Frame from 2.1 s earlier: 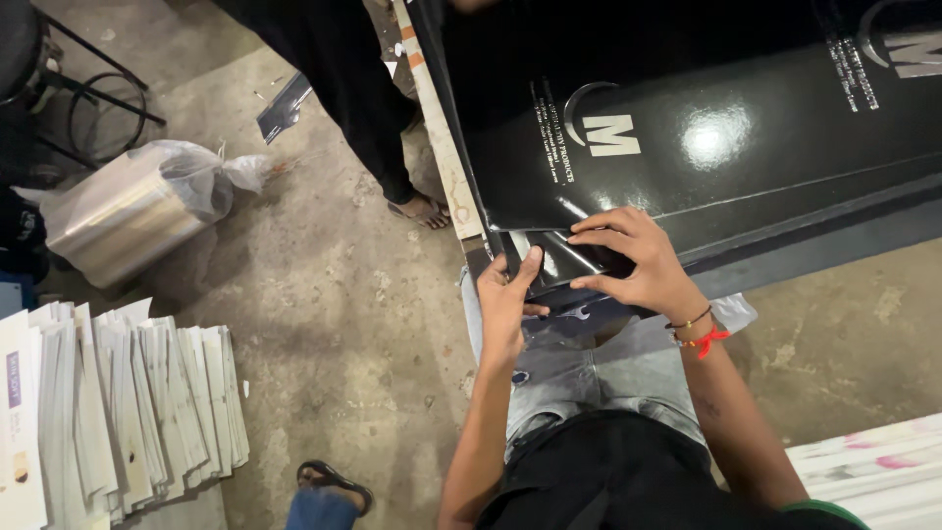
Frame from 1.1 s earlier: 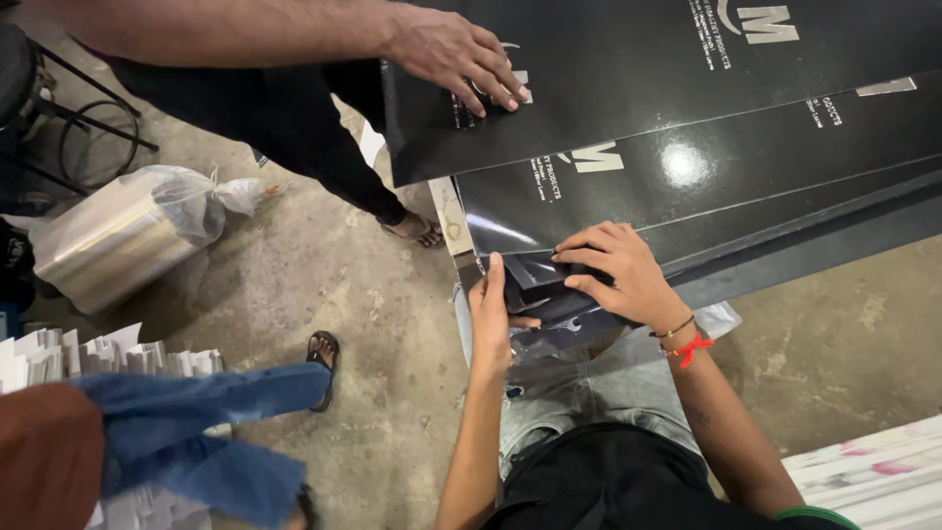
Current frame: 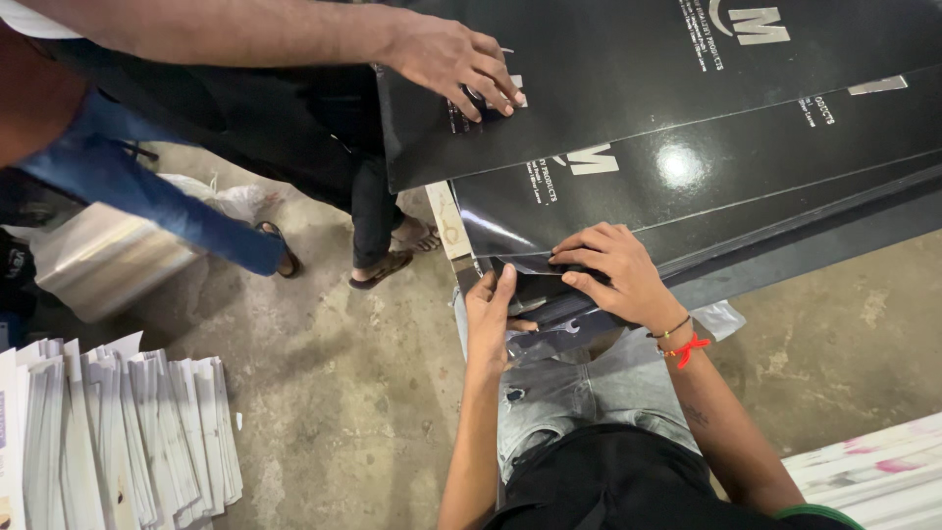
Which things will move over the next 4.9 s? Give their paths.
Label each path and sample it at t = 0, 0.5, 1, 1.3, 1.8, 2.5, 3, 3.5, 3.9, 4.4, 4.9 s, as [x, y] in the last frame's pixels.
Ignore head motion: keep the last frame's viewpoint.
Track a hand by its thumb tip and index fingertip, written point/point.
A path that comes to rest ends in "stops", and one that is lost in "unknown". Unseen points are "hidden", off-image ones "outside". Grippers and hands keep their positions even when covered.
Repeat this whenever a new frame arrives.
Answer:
glossy black printed sheet: [692, 169] [693, 168] [692, 169] [691, 170] [690, 170] [690, 171] [692, 169] [694, 156] [700, 97] [698, 101] [697, 104]

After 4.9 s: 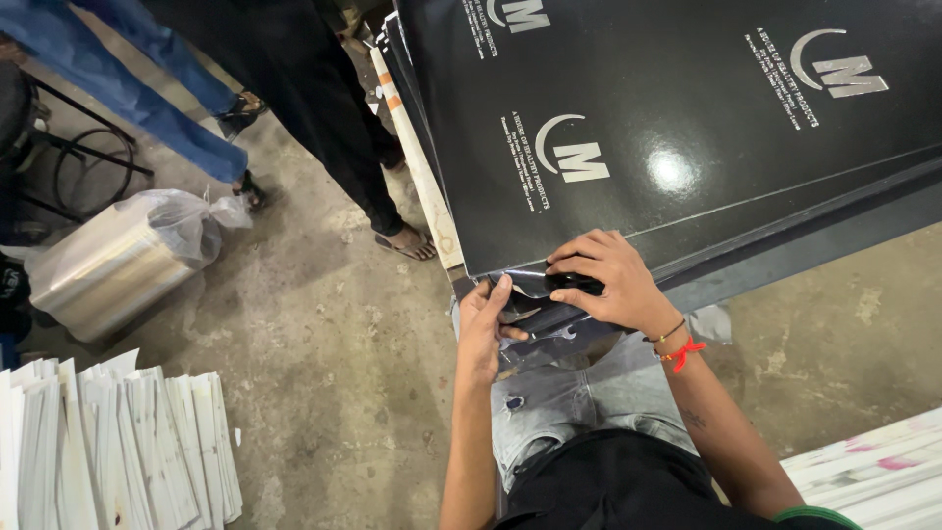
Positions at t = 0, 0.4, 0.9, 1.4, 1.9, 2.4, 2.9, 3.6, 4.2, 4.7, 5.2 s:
glossy black printed sheet: hidden hidden hidden hidden hidden hidden [682, 220] [681, 116] [655, 118] [640, 115] [640, 115]
right hand: [554, 300]/[553, 274] [553, 300]/[554, 275] [554, 298]/[554, 273] [554, 301]/[553, 273] [554, 303]/[553, 274] [555, 303]/[554, 274] [559, 288]/[555, 270] [598, 234]/[576, 209] [537, 295]/[534, 270] [544, 297]/[551, 270] [548, 280]/[562, 275]

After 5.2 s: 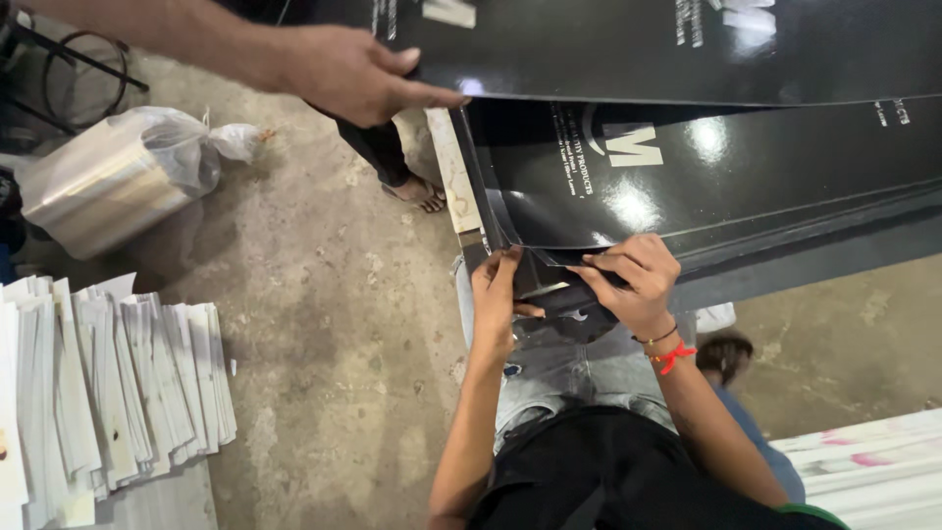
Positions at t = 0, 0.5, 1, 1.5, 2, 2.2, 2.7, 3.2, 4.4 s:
glossy black printed sheet: [706, 162] [712, 140] [683, 111] [683, 109] [671, 120] [665, 151] [678, 116] [689, 107] [788, 85]
left hand: [511, 248]/[529, 254] [518, 251]/[530, 255] [532, 262]/[540, 242] [534, 256]/[537, 234] [530, 253]/[538, 238] [528, 256]/[535, 238] [532, 254]/[542, 238] [536, 259]/[545, 242] [500, 242]/[510, 229]
right hand: [577, 265]/[594, 262] [579, 265]/[596, 261] [583, 263]/[598, 262] [581, 270]/[597, 266] [581, 268]/[602, 263] [581, 267]/[602, 263] [580, 267]/[603, 260] [581, 271]/[605, 261] [556, 277]/[581, 264]

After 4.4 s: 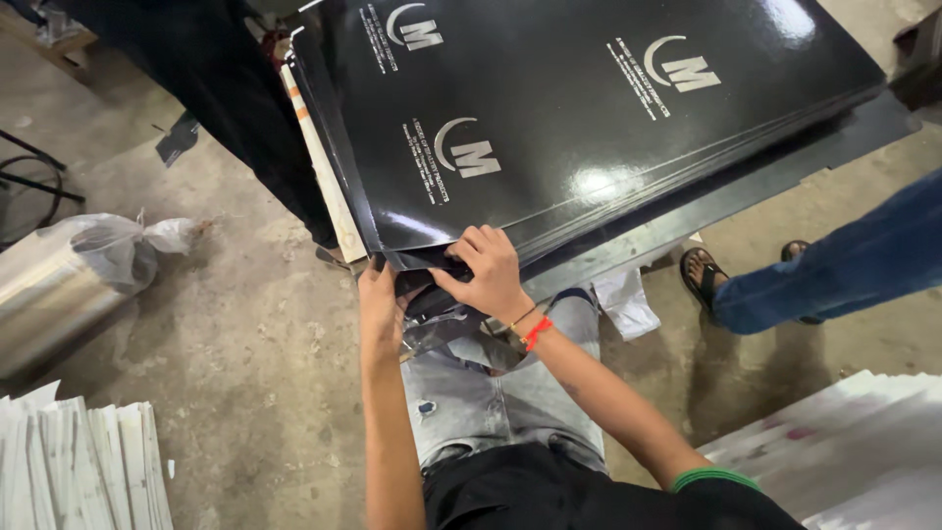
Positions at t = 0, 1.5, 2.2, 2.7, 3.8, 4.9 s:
glossy black printed sheet: [567, 96] [533, 103] [539, 96] [537, 75] [516, 32] hidden
glossy black printed sheet: hidden hidden hidden hidden [544, 145] [506, 90]
left hand: [392, 252]/[403, 243] [404, 252]/[413, 238] [415, 253]/[428, 242] [416, 253]/[427, 238] [424, 255]/[429, 242] [421, 257]/[432, 261]
right hand: [435, 271]/[454, 257] [445, 263]/[465, 245] [456, 265]/[471, 252] [457, 262]/[472, 249] [459, 250]/[464, 240] [439, 290]/[425, 256]

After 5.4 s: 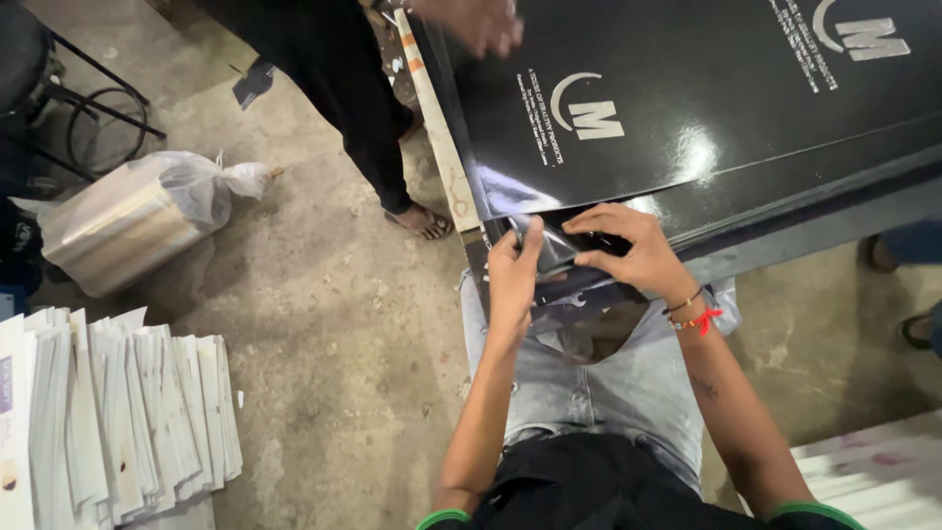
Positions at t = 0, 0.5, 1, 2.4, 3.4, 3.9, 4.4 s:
glossy black printed sheet: [706, 191] [706, 182] [704, 115] [697, 112] [683, 157] [711, 139] [681, 139]
left hand: [531, 225]/[549, 233] [531, 232]/[531, 257] [532, 229]/[523, 259] [506, 260]/[502, 259] [502, 260]/[510, 251] [474, 249]/[503, 241] [506, 256]/[519, 259]
right hand: [579, 261]/[572, 228] [582, 244]/[585, 234] [587, 214]/[588, 206] [574, 256]/[584, 248] [574, 248]/[586, 244] [624, 182]/[626, 177] [540, 230]/[534, 220]

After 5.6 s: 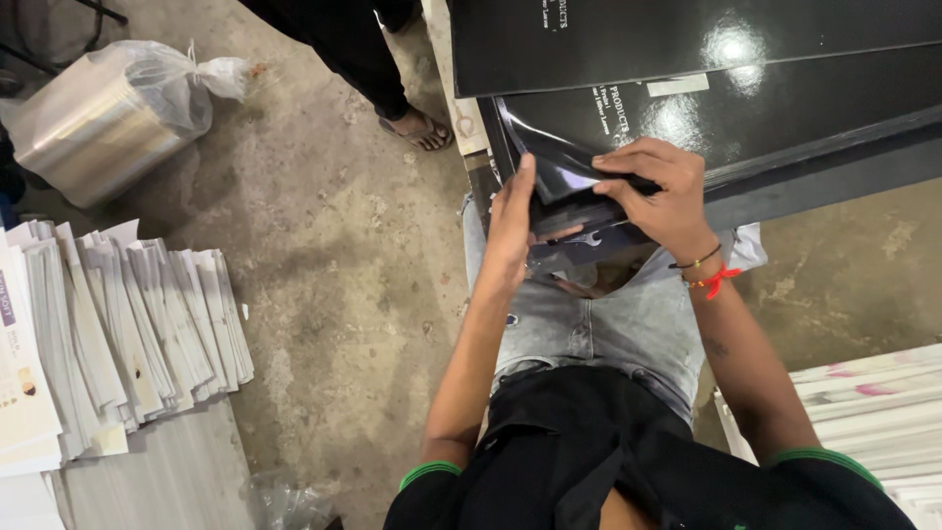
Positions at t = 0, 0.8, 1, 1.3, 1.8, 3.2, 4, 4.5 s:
glossy black printed sheet: [721, 118] [724, 46] [730, 56] [717, 60] [720, 66] hidden hidden hidden
glossy black printed sheet: hidden hidden hidden hidden [582, 184] [770, 46] [715, 44] [715, 44]
glossy black printed sheet: hidden hidden hidden hidden hidden hidden [777, 130] [755, 130]
left hand: [527, 163]/[553, 170] [553, 185]/[556, 168] [555, 190]/[555, 169] [558, 189]/[556, 170] [550, 170]/[557, 165] [559, 186]/[552, 169] [558, 176]/[557, 164] [534, 173]/[544, 171]
right hand: [595, 183]/[601, 162] [582, 117]/[579, 112] [542, 142]/[535, 134] [579, 166]/[577, 145] [596, 205]/[608, 173] [628, 88]/[626, 88] [606, 204]/[591, 172] [612, 171]/[599, 153]

